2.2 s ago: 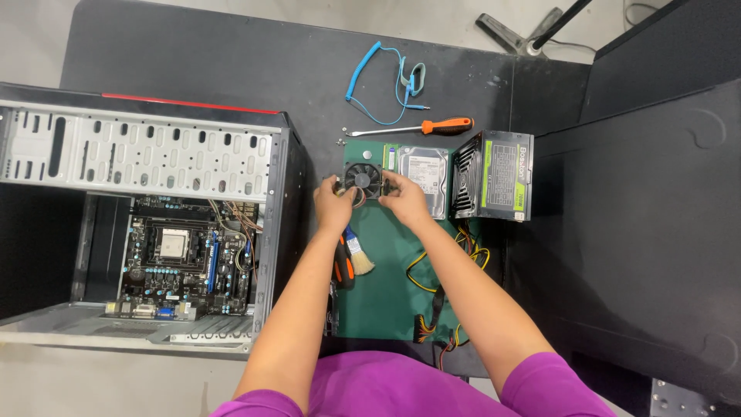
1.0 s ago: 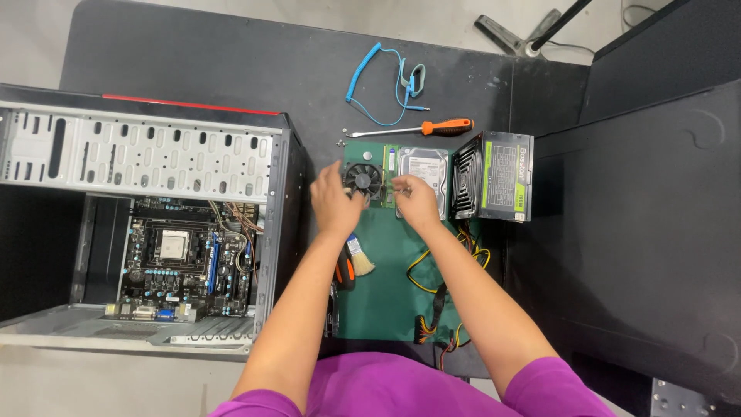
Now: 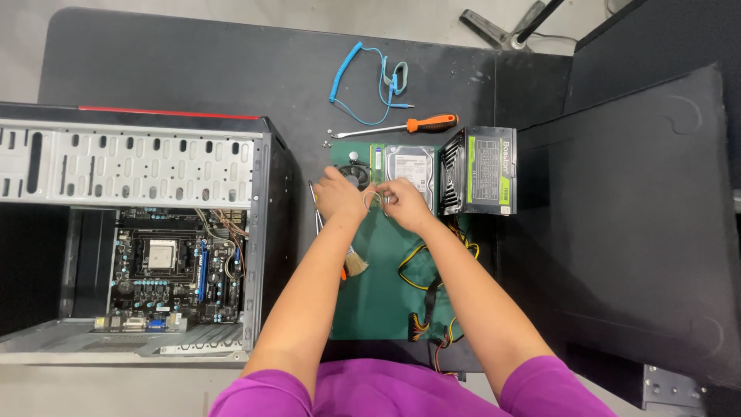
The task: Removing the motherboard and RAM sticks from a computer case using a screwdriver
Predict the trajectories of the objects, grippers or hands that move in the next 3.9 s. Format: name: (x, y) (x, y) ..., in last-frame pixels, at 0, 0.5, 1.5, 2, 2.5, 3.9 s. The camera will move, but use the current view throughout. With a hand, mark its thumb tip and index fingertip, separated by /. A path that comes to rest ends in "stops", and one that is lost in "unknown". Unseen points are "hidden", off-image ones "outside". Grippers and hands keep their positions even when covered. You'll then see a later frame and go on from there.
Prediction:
open black computer case: (127, 234) (127, 234) (127, 234) (152, 229) (156, 237) (156, 231)
dark-handled screwdriver: (324, 311) (324, 311) (324, 311) (324, 311) hidden (255, 346)
left hand: (375, 193)/(337, 181) (374, 185)/(333, 165) (304, 296)/(251, 247) (20, 251)/outside outside (174, 285)/(199, 279)
right hand: (384, 205)/(379, 188) (384, 207)/(379, 189) (391, 205)/(391, 183) (261, 252)/(292, 209) (276, 246)/(299, 224) (220, 350)/(242, 347)

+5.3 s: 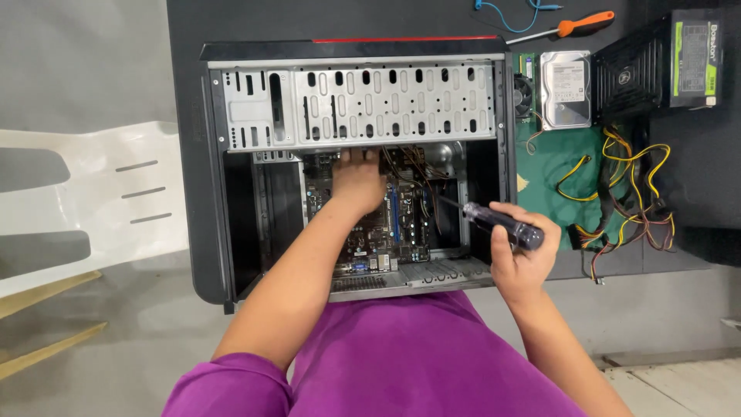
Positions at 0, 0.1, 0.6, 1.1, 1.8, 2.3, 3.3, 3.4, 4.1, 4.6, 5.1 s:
dark-handled screwdriver: (492, 219) (487, 209) (484, 206) (486, 204) (476, 180) (461, 176) (460, 188) (464, 178) (460, 166) (456, 168) (464, 161)
left hand: (382, 180)/(373, 159) (378, 184)/(365, 157) (381, 183)/(365, 159) (378, 182)/(365, 157) (377, 182)/(365, 161) (377, 176)/(365, 151) (368, 165)/(360, 154) (368, 168)/(361, 155) (468, 186)/(464, 166) (473, 190)/(471, 171) (474, 187)/(466, 158)
right hand: (494, 226)/(516, 220) (488, 215)/(510, 209) (482, 204)/(503, 201) (487, 204)/(507, 202) (473, 189)/(495, 177) (460, 194)/(455, 164) (467, 207)/(451, 188) (458, 192)/(469, 161) (460, 182)/(462, 165) (467, 188)/(464, 175) (469, 189)/(465, 158)

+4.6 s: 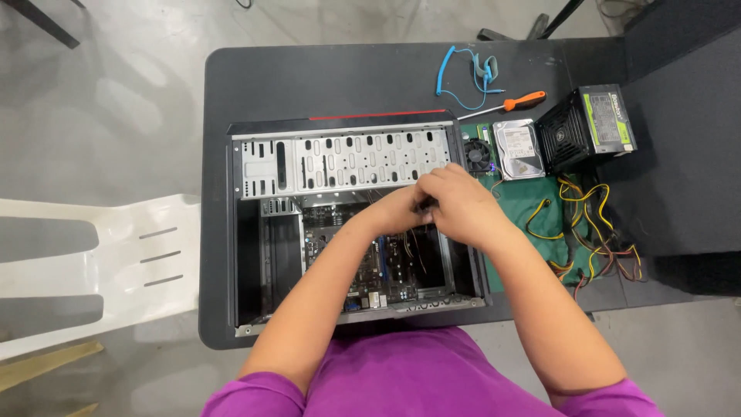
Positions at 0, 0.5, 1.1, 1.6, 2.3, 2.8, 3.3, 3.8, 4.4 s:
dark-handled screwdriver: (425, 204) (430, 197) (433, 208) (426, 197) (425, 196) (425, 206) (424, 203) (426, 197) (475, 191)
left hand: (439, 219)/(437, 205) (439, 217)/(432, 196) (428, 217)/(431, 205) (430, 219)/(418, 199) (428, 216)/(420, 202) (434, 221)/(430, 207) (429, 218)/(416, 203) (423, 212)/(414, 200) (381, 186)/(386, 200)
right hand: (431, 215)/(427, 204) (431, 214)/(425, 190) (434, 212)/(431, 211) (417, 206)/(428, 189) (422, 210)/(427, 198) (430, 206)/(430, 200) (420, 214)/(419, 200) (420, 210)/(423, 185) (474, 187)/(489, 167)

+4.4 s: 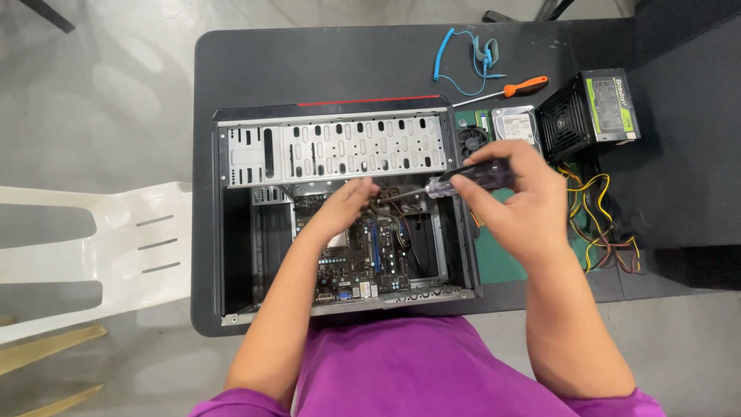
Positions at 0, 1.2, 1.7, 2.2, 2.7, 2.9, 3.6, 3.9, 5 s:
dark-handled screwdriver: (461, 182) (301, 177) (301, 180) (305, 180) (299, 205) (295, 199) (287, 206) (284, 213) (274, 214)
left hand: (369, 175)/(376, 189) (300, 220)/(292, 196) (295, 207)/(297, 203) (300, 208)/(300, 207) (293, 217)/(294, 215) (295, 216)/(295, 215) (297, 220)/(302, 210) (298, 218)/(304, 210) (289, 212)/(292, 203)
right hand: (460, 178)/(475, 157) (294, 174)/(291, 141) (281, 184)/(287, 167) (287, 184)/(294, 169) (290, 213)/(283, 199) (288, 209)/(286, 192) (277, 220)/(283, 201) (281, 209)/(289, 205) (295, 210)/(290, 215)

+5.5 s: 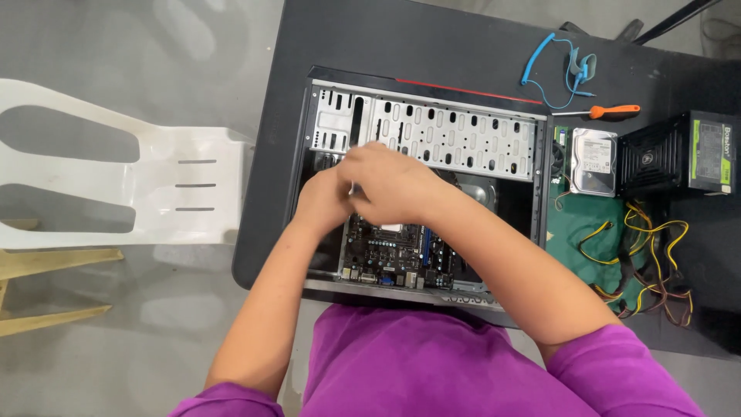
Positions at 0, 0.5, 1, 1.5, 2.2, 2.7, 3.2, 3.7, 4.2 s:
dark-handled screwdriver: (353, 190) (364, 184) (368, 186) (372, 175) (365, 180) (368, 183) (363, 185) (379, 170) (506, 168)
left hand: (360, 194)/(358, 183) (369, 193)/(365, 179) (371, 194)/(367, 187) (384, 192)/(375, 175) (374, 194)/(371, 179) (371, 196)/(362, 190) (369, 193)/(368, 176) (382, 191)/(369, 173) (359, 166)/(385, 186)
right hand: (357, 197)/(352, 197) (370, 188)/(365, 183) (369, 197)/(366, 188) (379, 180)/(375, 171) (369, 182)/(365, 171) (371, 192)/(366, 176) (366, 196)/(356, 180) (375, 183)/(375, 153) (512, 176)/(539, 138)

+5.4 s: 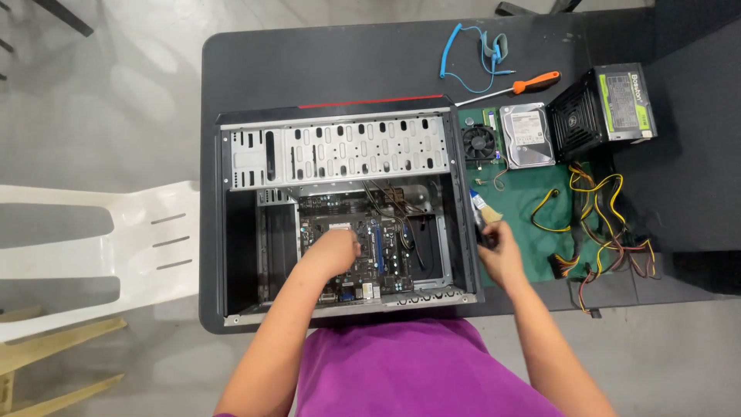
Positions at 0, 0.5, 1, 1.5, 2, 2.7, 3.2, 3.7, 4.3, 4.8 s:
open black computer case: (347, 211) (347, 211) (347, 211) (328, 211) (331, 214) (331, 214) (331, 214) (331, 214) (334, 210) (337, 208)
blue-handled paintbrush: (479, 204) (479, 204) (473, 207) (458, 203) (463, 179) (463, 179) (463, 179) (463, 179) (463, 179) hidden
left hand: (355, 250)/(352, 256) (362, 275)/(361, 278) (358, 278)/(359, 280) (368, 273)/(371, 275) (451, 211)/(449, 196) (391, 216)/(401, 206) (334, 220)/(322, 211) (307, 215)/(294, 215) (218, 228)/(203, 200) (218, 223)/(200, 198)
right hand: (475, 245)/(485, 231) (459, 237)/(462, 230) (470, 220)/(474, 205) (448, 217)/(465, 206) (472, 196)/(450, 186) (465, 141)/(464, 147) (441, 113)/(435, 112) (451, 143)/(450, 143) (459, 217)/(461, 194) (469, 192)/(469, 179)

